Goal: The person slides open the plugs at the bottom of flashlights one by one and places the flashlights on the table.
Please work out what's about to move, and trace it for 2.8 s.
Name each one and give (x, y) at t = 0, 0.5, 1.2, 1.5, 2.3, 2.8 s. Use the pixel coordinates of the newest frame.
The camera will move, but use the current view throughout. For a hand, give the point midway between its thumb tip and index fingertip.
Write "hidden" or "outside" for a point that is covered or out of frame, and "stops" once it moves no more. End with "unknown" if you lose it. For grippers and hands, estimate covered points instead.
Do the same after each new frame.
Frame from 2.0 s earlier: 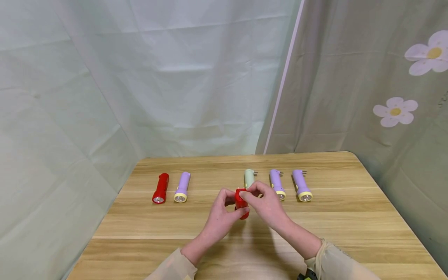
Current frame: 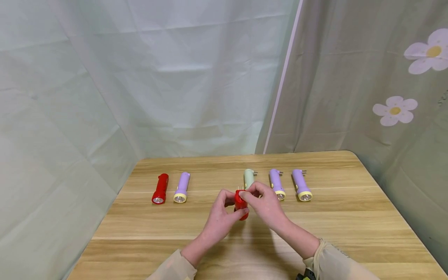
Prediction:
red flashlight: (241, 204) (241, 205) (239, 204) (238, 203) (234, 201) (228, 194)
left hand: (236, 204) (236, 204) (234, 203) (233, 202) (227, 197) (219, 186)
right hand: (235, 196) (235, 195) (235, 193) (237, 192) (248, 205) (249, 209)

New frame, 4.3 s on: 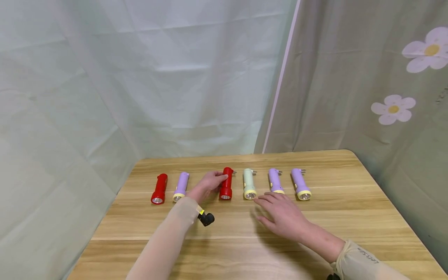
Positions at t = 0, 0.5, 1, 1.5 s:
left hand: (218, 176) (216, 178) (215, 177) (209, 169)

